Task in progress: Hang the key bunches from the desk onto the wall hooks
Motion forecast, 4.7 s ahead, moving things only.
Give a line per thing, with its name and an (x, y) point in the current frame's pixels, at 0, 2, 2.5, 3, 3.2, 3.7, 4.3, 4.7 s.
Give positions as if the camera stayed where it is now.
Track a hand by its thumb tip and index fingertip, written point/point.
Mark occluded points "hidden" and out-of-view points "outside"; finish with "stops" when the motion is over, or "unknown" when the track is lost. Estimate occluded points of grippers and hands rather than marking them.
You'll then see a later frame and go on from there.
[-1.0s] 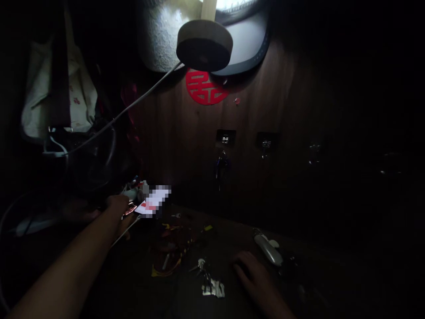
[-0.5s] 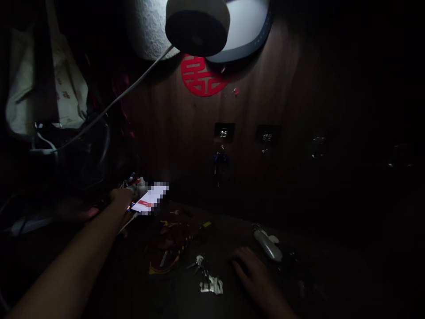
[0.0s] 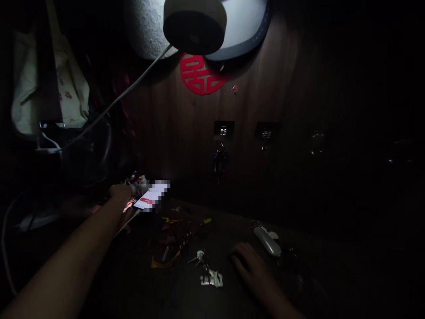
key bunch with yellow tag: (207, 222) (207, 222) (207, 222) (208, 224) (208, 224) (226, 235) (235, 238) (235, 241)
left hand: (135, 196)/(130, 197) (148, 179)/(137, 186) (201, 211)/(199, 211) (209, 226)/(212, 219) (210, 227)/(209, 223) (227, 238)/(228, 235) (236, 242)/(237, 238) (237, 246)/(237, 242)
right hand: (232, 255)/(228, 257) (235, 260)/(229, 258) (236, 261)/(230, 260) (235, 259)/(230, 259) (235, 259)/(230, 259) (244, 248)/(240, 242) (247, 244)/(246, 238) (248, 246)/(247, 247)

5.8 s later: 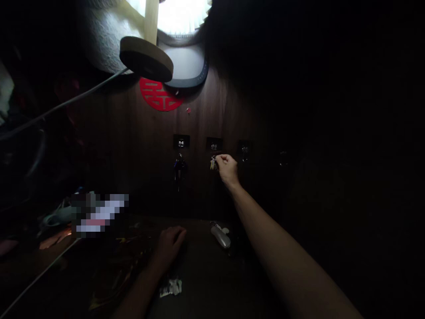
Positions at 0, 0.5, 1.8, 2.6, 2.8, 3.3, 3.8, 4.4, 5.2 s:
small reddish key bunch: hidden hidden hidden hidden (187, 237) (194, 241) (201, 238) stops
left hand: (185, 231)/(187, 235) (184, 231)/(187, 235) (156, 224)/(160, 218) (182, 238)/(186, 227) (191, 241)/(192, 227) (192, 240)/(191, 228) (192, 240)/(196, 230) (192, 233)/(194, 230) (193, 236)/(195, 234)
right hand: (216, 155)/(217, 158) (215, 166)/(216, 166) (210, 242)/(202, 239) (208, 243)/(199, 241) (203, 243)/(198, 240) (197, 245)/(197, 241) (208, 235)/(207, 234) (207, 235)/(205, 234) (208, 232)/(207, 234)

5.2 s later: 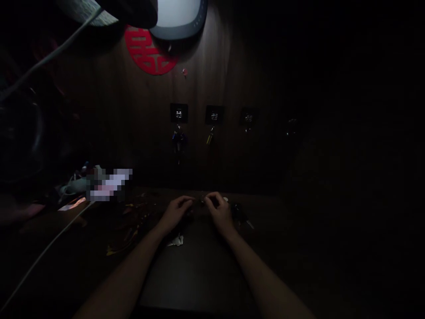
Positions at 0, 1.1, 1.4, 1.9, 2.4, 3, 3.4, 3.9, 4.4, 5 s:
small reddish key bunch: (201, 203) (213, 137) stops
dark key bunch with fob: hidden hidden hidden hidden hidden (170, 216) (183, 211) (193, 208) (197, 207) (198, 207)
left hand: (193, 201)/(196, 200) (183, 202)/(187, 202) (183, 202)/(187, 201) (180, 199)/(184, 198) (164, 192)/(167, 190) (174, 209)/(170, 208) (184, 198)/(182, 201) (191, 200)/(190, 204) (196, 207)/(196, 200) (196, 206)/(197, 204)
right hand: (207, 198)/(207, 200) (214, 129)/(215, 131) (214, 135)/(216, 138) (215, 181)/(215, 182) (211, 203)/(207, 203) (208, 205)/(204, 205) (205, 206)/(201, 206) (195, 213)/(191, 202) (202, 204)/(199, 202) (204, 202)/(201, 202)

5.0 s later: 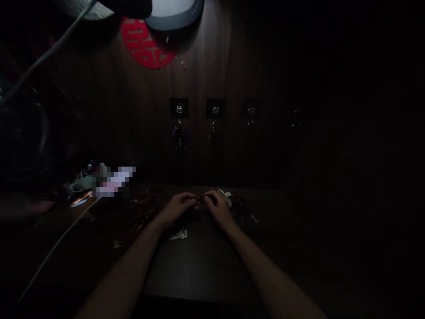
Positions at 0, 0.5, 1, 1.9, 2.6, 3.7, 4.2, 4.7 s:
dark key bunch with fob: (200, 202) (200, 203) (210, 193) (213, 128) (214, 134) stops
large silver key bunch: (169, 224) (169, 224) (169, 224) (169, 224) (169, 224) (169, 224) (184, 220) (193, 207)
left hand: (198, 201)/(199, 199) (198, 200)/(198, 199) (189, 192)/(190, 192) (183, 191)/(185, 189) (180, 189)/(182, 188) (161, 182)/(166, 183) (183, 199)/(189, 197) (188, 205)/(191, 205)
right hand: (206, 196)/(204, 197) (204, 198)/(202, 199) (212, 186)/(209, 188) (219, 119)/(218, 122) (218, 148)/(220, 144) (182, 222)/(173, 212) (185, 224)/(175, 214) (206, 209)/(194, 201)

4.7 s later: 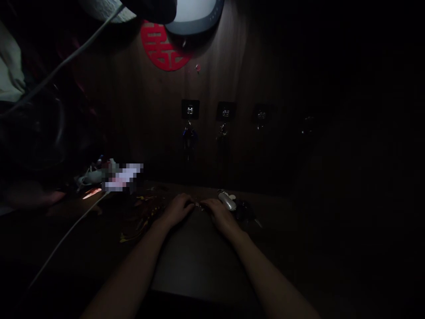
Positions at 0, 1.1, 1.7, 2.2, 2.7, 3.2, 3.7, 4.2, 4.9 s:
large silver key bunch: (198, 207) (198, 212) (200, 212) (195, 210) (193, 210) (194, 212) (197, 212) (208, 200) (223, 132)
left hand: (194, 205)/(196, 205) (192, 203)/(195, 202) (196, 204)/(195, 205) (196, 199)/(195, 201) (197, 199)/(196, 201) (197, 201)/(196, 203) (200, 201)/(198, 204) (194, 191)/(193, 196) (193, 197)/(194, 200)
right hand: (211, 211)/(199, 202) (213, 210)/(202, 204) (212, 208)/(203, 202) (204, 207)/(200, 204) (200, 212)/(198, 205) (201, 211)/(197, 206) (202, 209)/(198, 206) (209, 191)/(206, 191) (227, 121)/(226, 123)

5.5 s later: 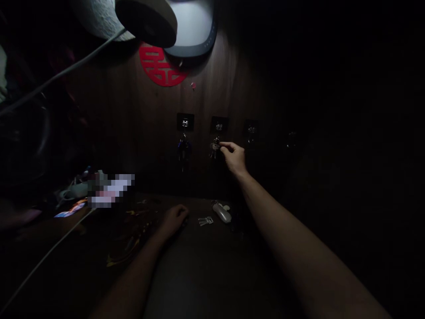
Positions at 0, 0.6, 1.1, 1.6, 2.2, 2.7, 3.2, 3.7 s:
left hand: (190, 210)/(189, 216) (191, 213)/(192, 214) (192, 216)/(195, 215) (199, 219)/(203, 215) (199, 218)/(204, 215) (198, 214)/(201, 218) (197, 211)/(200, 215) (198, 211)/(198, 209)
right hand: (222, 148)/(218, 144) (217, 204)/(210, 202) (210, 220)/(207, 220) (207, 212)/(205, 214) (206, 211)/(206, 213) (204, 213)/(200, 215) (201, 217)/(202, 217) (207, 213)/(205, 216)

